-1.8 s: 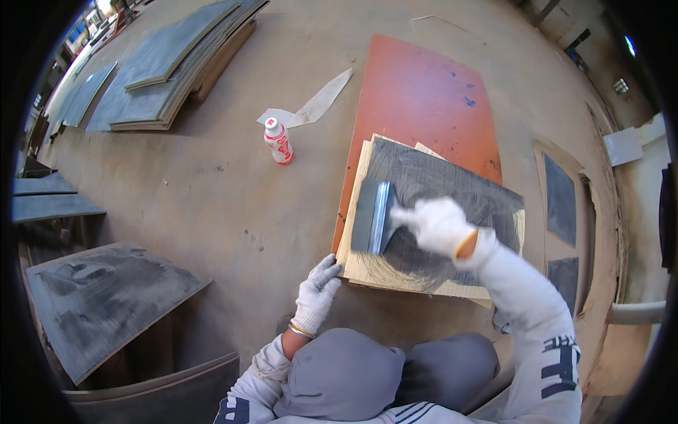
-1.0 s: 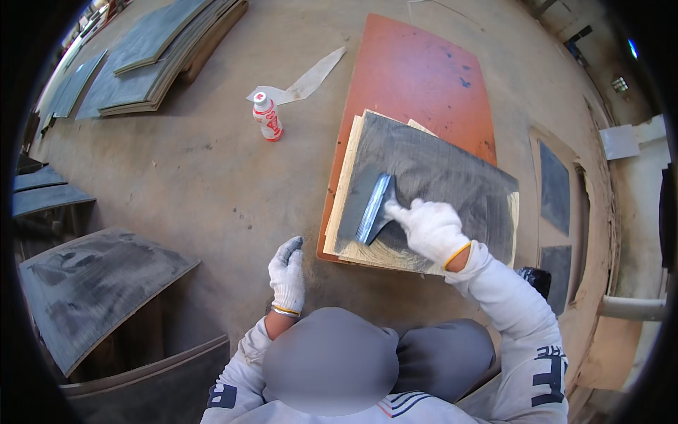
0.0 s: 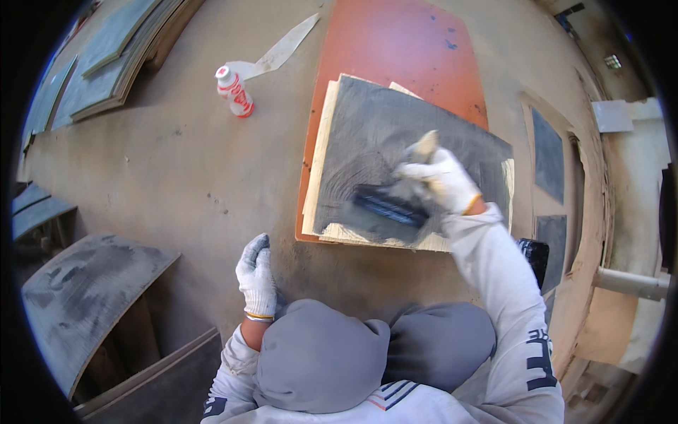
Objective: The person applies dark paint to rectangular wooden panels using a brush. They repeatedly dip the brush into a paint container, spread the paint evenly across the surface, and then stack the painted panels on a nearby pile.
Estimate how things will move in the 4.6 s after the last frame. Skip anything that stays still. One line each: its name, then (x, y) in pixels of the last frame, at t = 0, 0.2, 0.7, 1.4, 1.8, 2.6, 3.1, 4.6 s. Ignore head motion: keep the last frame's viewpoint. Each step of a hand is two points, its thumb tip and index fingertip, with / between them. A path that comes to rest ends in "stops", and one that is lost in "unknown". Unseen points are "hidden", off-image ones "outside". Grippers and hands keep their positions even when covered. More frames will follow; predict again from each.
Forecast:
wide paint brush: (396, 199) (403, 205) (356, 209) (429, 221) (451, 224) (486, 232) (486, 227) (497, 177)
left hand: (264, 252)/(264, 238) (262, 256)/(262, 242) (260, 251)/(261, 236) (237, 252)/(236, 236) (235, 239)/(234, 223) (212, 204)/(214, 185) (473, 188)/(495, 180) (486, 166)/(492, 156)
right hand: (404, 169)/(406, 161) (402, 172)/(404, 161) (358, 178)/(362, 166) (433, 194)/(435, 183) (454, 196)/(453, 183) (492, 206)/(490, 195) (489, 195)/(486, 183) (412, 315)/(416, 308)

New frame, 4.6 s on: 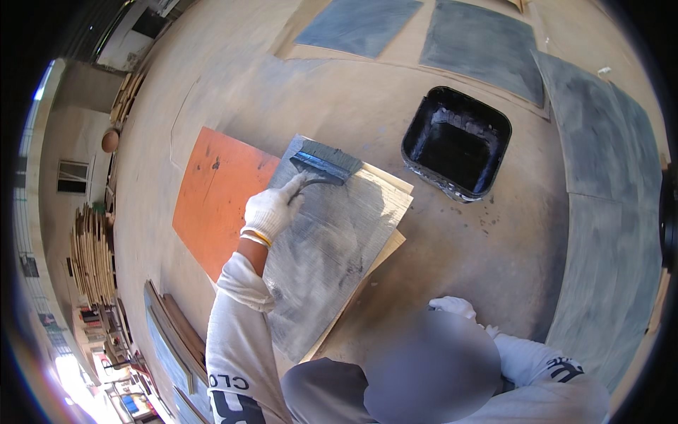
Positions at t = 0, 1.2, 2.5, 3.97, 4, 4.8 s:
wide paint brush: (319, 170) (311, 163) (355, 205) (363, 226) (356, 227) (346, 234)
left hand: (297, 197)/(294, 176) (289, 187)/(291, 168) (313, 228)/(328, 201) (342, 265)/(347, 237) (338, 264)/(342, 236) (328, 280)/(333, 255)

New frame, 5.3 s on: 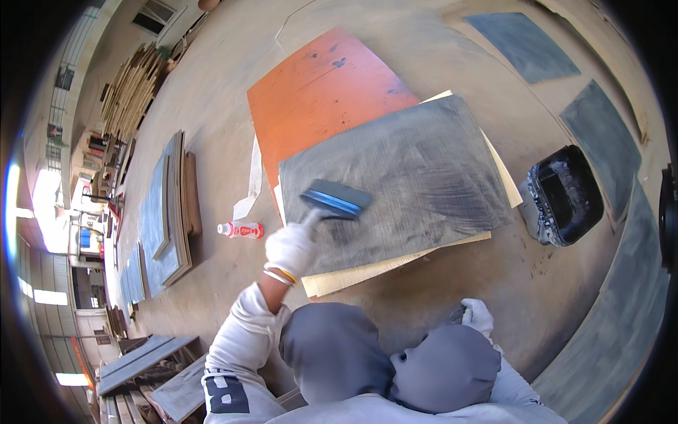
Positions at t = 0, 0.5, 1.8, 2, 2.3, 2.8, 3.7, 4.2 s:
wide paint brush: (331, 205) (403, 171) (541, 197) (556, 214) stops
dark-painted wooden panel: (392, 185) (392, 185) (406, 184) (399, 196) (388, 212) (257, 190) (231, 379) (232, 380)
left hand: (314, 233)/(321, 215) (396, 232)/(372, 188) (306, 272)/(312, 273) (305, 286)/(311, 286) (278, 270)/(293, 271) (167, 319)/(175, 315) outside outside
right hand: (467, 310)/(466, 302) (426, 264)/(417, 249) (550, 201)/(556, 197) (514, 202)/(519, 196) (507, 208)/(507, 200) (406, 109)/(394, 125) (279, 321)/(284, 328) (276, 316)/(280, 323)

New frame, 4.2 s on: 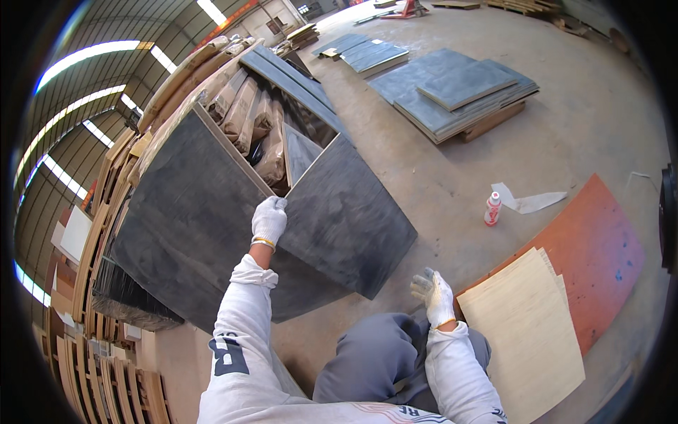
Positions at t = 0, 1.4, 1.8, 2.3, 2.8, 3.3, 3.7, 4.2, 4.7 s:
wide paint brush: outside outside outside outside outside outside outside outside (552, 418)
dark-painted wooden panel: (347, 217) (363, 215) stops
pale wooden panel: (524, 331) (538, 344) (536, 351) (538, 349) (530, 342) (530, 337) stops
left hand: (284, 198)/(281, 201) (475, 326)/(500, 285) (480, 302)/(494, 260) (480, 295)/(483, 263) (472, 295)/(471, 271) (472, 298)/(476, 262) (485, 312)/(488, 278) (488, 314)/(491, 280) (496, 289)/(486, 274)
right hand: (437, 271)/(426, 268) outside outside outside outside outside outside outside outside

